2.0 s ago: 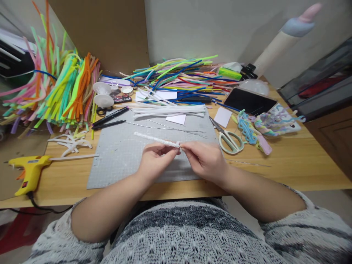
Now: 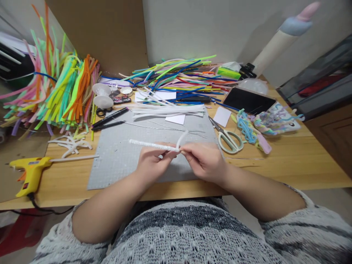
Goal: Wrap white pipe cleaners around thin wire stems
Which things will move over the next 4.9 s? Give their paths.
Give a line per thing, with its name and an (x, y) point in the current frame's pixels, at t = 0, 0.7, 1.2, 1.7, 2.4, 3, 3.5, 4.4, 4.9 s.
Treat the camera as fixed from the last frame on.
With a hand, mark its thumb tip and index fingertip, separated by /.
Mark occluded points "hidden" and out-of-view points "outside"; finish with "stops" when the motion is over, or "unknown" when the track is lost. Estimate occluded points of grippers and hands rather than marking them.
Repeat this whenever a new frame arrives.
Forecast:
white pipe cleaner on wire stem: (164, 147) (168, 147) (169, 145) (167, 143) (168, 147) (168, 145) (167, 139) (163, 141) (165, 143)
left hand: (176, 152)/(179, 156) (179, 154)/(177, 134) (179, 150)/(177, 140) (176, 146)/(176, 148) (176, 149)/(176, 151) (179, 154)/(176, 148) (178, 151)/(176, 142) (172, 144)/(167, 146) (176, 148)/(177, 144)
right hand: (186, 155)/(178, 154) (181, 153)/(178, 154) (181, 151)/(175, 152) (179, 151)/(176, 153) (181, 153)/(175, 155) (182, 153)/(175, 152) (186, 149)/(176, 146) (185, 151)/(176, 149) (184, 152)/(175, 150)

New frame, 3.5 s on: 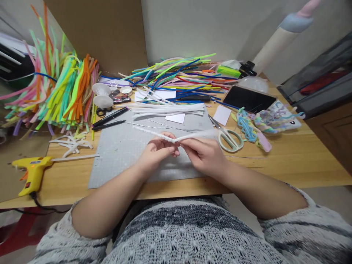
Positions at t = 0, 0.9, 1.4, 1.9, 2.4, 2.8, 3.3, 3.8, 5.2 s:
white pipe cleaner on wire stem: (166, 138) (162, 140) (164, 142) (165, 145) (165, 149) (167, 143) (161, 143) stops
left hand: (177, 150)/(175, 141) (171, 143)/(166, 146) (175, 147)/(177, 143) (176, 151)/(183, 143) (175, 153)/(177, 154) (180, 154)/(176, 148) (180, 152)/(173, 145) (177, 148)/(177, 146) (176, 147)/(178, 144)
right hand: (185, 148)/(175, 145) (184, 150)/(176, 148) (183, 151)/(174, 149) (180, 152)/(174, 152) (180, 155)/(174, 157) (184, 152)/(174, 153) (185, 153)/(175, 152) (185, 152)/(174, 150) (182, 150)/(174, 149)

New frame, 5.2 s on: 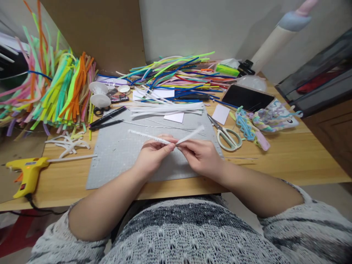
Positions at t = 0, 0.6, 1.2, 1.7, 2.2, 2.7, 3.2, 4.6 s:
white pipe cleaner on wire stem: (163, 141) (161, 137) (162, 140) (163, 143) (162, 149) (161, 145) (162, 146) (161, 141)
left hand: (176, 146)/(177, 143) (178, 147)/(171, 144) (177, 145)/(174, 145) (176, 150)/(184, 141) (180, 154)/(174, 157) (184, 155)/(174, 148) (183, 155)/(176, 150) (174, 145)/(173, 144)
right hand: (181, 149)/(173, 148) (183, 148)/(177, 147) (182, 150)/(176, 148) (180, 151)/(174, 152) (180, 156)/(174, 157) (181, 154)/(173, 148) stops

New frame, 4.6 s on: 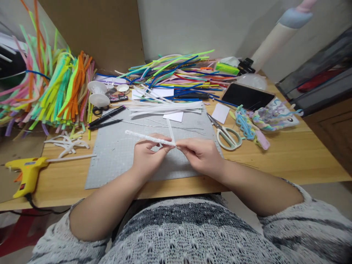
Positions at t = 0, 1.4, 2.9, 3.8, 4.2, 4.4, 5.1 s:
left hand: (173, 144)/(172, 144) (180, 149)/(175, 148) (176, 146)/(174, 146) (168, 141)/(166, 141) (178, 148)/(174, 144) stops

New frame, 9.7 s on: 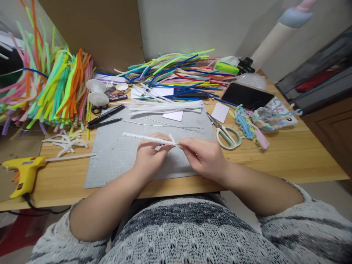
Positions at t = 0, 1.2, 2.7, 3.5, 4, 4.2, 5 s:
left hand: (173, 144)/(173, 146) (178, 152)/(174, 157) (173, 150)/(178, 145) (177, 147)/(173, 146) (183, 156)/(175, 149) (182, 153)/(177, 150) (176, 147)/(175, 145)
right hand: (184, 149)/(175, 147) (179, 151)/(175, 152) (182, 151)/(176, 150) (183, 152)/(172, 153) (179, 155)/(170, 146) (180, 153)/(171, 148) (178, 149)/(179, 152)

